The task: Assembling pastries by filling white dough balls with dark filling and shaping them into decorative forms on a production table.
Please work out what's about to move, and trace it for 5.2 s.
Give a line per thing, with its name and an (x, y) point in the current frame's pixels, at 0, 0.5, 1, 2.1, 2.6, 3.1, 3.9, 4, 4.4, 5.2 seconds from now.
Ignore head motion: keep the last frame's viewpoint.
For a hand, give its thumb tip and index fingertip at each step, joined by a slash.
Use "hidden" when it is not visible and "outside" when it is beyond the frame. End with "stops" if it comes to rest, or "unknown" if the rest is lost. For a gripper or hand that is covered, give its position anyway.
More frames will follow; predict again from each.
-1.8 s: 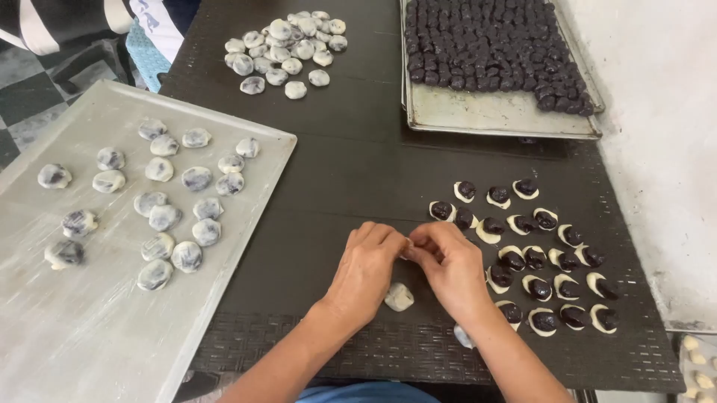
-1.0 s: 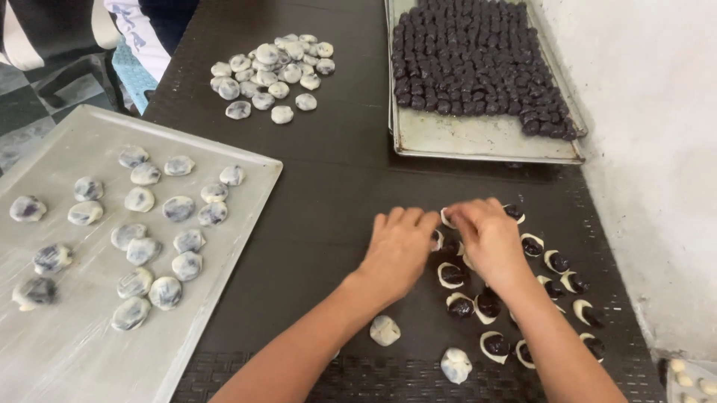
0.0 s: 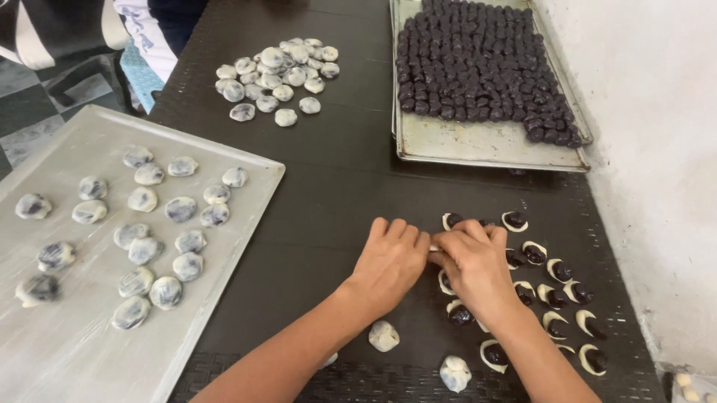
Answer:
white dough pastry with dark filling: (434, 247) (418, 234) (390, 255) (366, 242) stops
white dough pastry with dark filling: (445, 257) (445, 257) (445, 257) (445, 257) (445, 257) (445, 257) (463, 248) (463, 249) (430, 235) (341, 286)
left hand: (420, 250)/(417, 249) (423, 236)/(423, 230) (392, 239)/(398, 249) (358, 249)/(353, 236) (332, 244)/(335, 201) (389, 257)/(393, 233) (447, 259)/(448, 244) (445, 262)/(448, 242) (436, 242)/(428, 243) (348, 278)/(354, 285)
right hand: (428, 255)/(432, 248) (420, 244)/(422, 238) (389, 253)/(385, 253) (372, 251)/(375, 240) (343, 206)/(346, 171) (461, 211)/(456, 205) (463, 257)/(456, 252) (455, 265)/(455, 242) (419, 260)/(434, 224) (350, 289)/(355, 296)

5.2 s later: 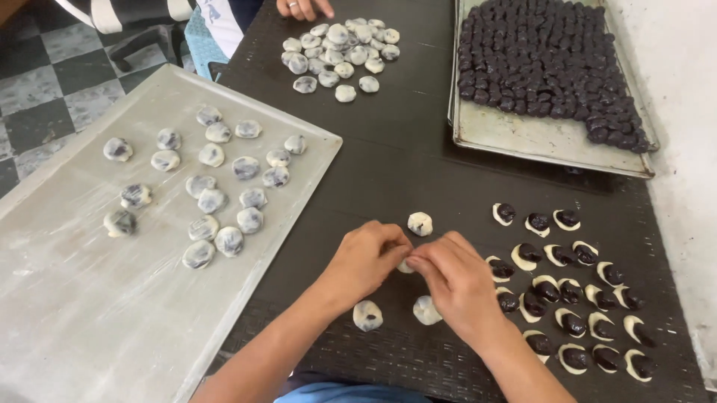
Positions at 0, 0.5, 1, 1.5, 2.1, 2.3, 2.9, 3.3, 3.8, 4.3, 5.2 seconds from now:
white dough pastry with dark filling: (408, 251) (388, 262) (386, 263) (387, 258) stops
white dough pastry with dark filling: (503, 214) (503, 214) (503, 214) (503, 214) (505, 219) (508, 221) (512, 211) (504, 203) (512, 210) (522, 215) (496, 215)
left hand: (404, 249)/(407, 257) (382, 267)/(380, 243) (367, 266)/(383, 259) (386, 212)/(392, 191) (496, 225)/(501, 211) (495, 226)/(498, 209) (492, 224)/(500, 203) (511, 211)/(494, 218) (514, 196)/(513, 201) (526, 193)/(523, 211) (476, 229)/(495, 168)
right hand: (411, 257)/(414, 265) (397, 275)/(404, 244) (383, 260)/(390, 271) (401, 207)/(399, 164) (506, 210)/(509, 212) (515, 218)/(511, 216) (505, 217)/(514, 198) (499, 225)/(518, 186) (526, 204)/(517, 189) (534, 205)/(535, 205) (486, 218)/(499, 221)

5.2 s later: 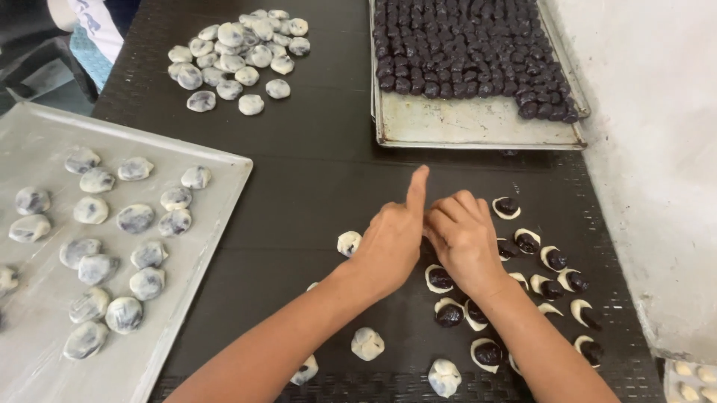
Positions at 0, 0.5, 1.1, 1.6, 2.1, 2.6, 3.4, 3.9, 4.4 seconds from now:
white dough pastry with dark filling: (476, 218) (476, 218) (476, 218) (476, 218) (476, 218) (485, 226) (494, 205) (501, 205) hidden
left hand: (407, 241)/(416, 170) (396, 227)/(411, 192) (410, 229)/(415, 228) (396, 212)/(402, 198) (438, 217)/(443, 210) (480, 229)/(479, 214) (502, 213)/(492, 210) (498, 197)/(495, 200) (461, 223)/(485, 176)
right hand: (417, 226)/(431, 227) (411, 225)/(426, 227) (414, 226)/(424, 223) (418, 182)/(420, 182) (493, 196)/(494, 193) (490, 217)/(487, 220) (485, 226)/(501, 194) (506, 209)/(510, 192) (475, 212)/(486, 219)

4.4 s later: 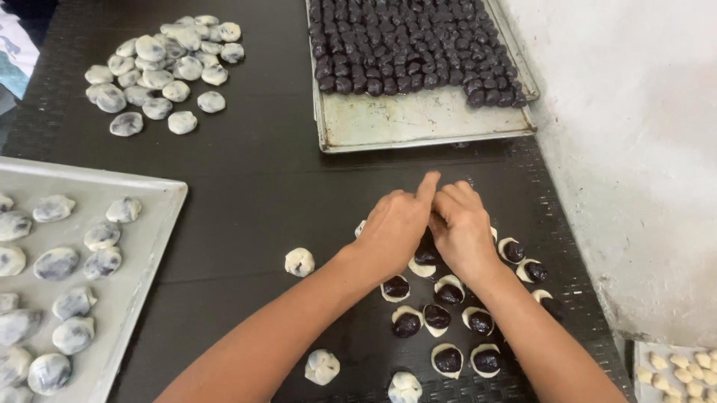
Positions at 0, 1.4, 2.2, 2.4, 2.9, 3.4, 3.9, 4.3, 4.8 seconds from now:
white dough pastry with dark filling: (456, 204) (456, 204) (456, 204) (456, 204) (459, 204) (462, 205) (464, 205) (466, 205) (465, 187)
left hand: (410, 226)/(429, 175) (409, 223)/(411, 219) (435, 218)/(426, 214) (431, 211)/(435, 200) (392, 185)/(387, 186) (419, 222)/(420, 213) (452, 213)/(454, 202) (453, 218)/(456, 198) (469, 201)/(446, 207)
right hand: (426, 211)/(436, 218) (426, 215)/(428, 213) (467, 169)/(482, 140) (458, 178)/(469, 147) (407, 164)/(400, 134) (426, 227)/(430, 221) (471, 203)/(470, 200) (468, 216)/(473, 189) (462, 211)/(475, 177)

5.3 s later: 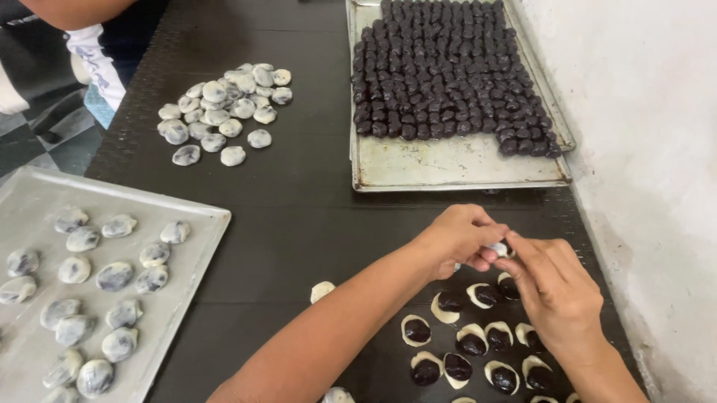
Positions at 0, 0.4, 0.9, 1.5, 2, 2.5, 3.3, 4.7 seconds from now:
white dough pastry with dark filling: (499, 249) (491, 249) (483, 250) (488, 253) stops
white dough pastry with dark filling: (447, 306) (447, 306) (447, 306) (447, 306) (447, 306) (447, 306) hidden (453, 319)
left hand: (508, 227)/(501, 236) (485, 252)/(489, 204) (475, 251)/(469, 243) (469, 256)/(467, 240) (472, 249)/(484, 244) (466, 252)/(472, 248) (444, 322)/(433, 313) (457, 302)/(462, 301)
right hand: (500, 258)/(507, 236) (486, 258)/(496, 246) (485, 267)/(496, 257) (497, 266)/(502, 255) (494, 246)/(492, 253) (492, 204)/(515, 157) (449, 316)/(441, 314) (451, 329)/(453, 320)

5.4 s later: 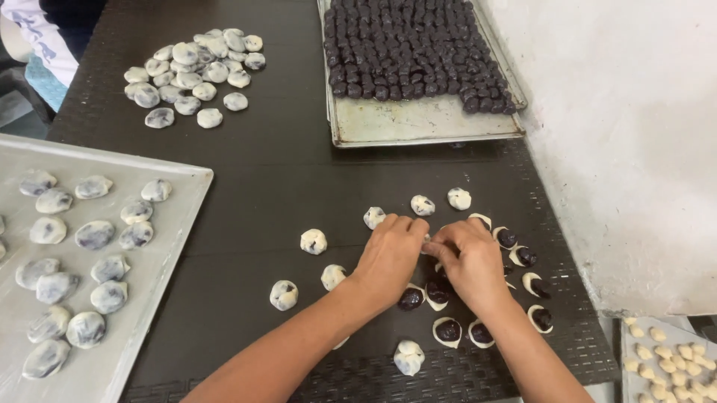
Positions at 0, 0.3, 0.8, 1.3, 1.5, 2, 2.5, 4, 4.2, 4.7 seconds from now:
white dough pastry with dark filling: (403, 269) (403, 269) (404, 269) (405, 269) (404, 266) (402, 259) hidden (391, 261) stops
left hand: (419, 248)/(418, 241) (405, 239)/(412, 223) (400, 274)/(399, 269) (379, 285)/(394, 257) (382, 279)/(393, 265) (405, 244)/(409, 236) (394, 257)/(406, 223) (389, 256)/(389, 258) (356, 243)/(357, 229) (401, 267)/(403, 255)
right hand: (426, 246)/(434, 244) (428, 211)/(429, 211) (408, 260)/(400, 249) (411, 287)/(405, 258) (402, 275)/(407, 271) (414, 253)/(402, 249) (394, 263)/(404, 248) (396, 256)/(397, 252) (372, 209)/(372, 181) (430, 241)/(427, 217)

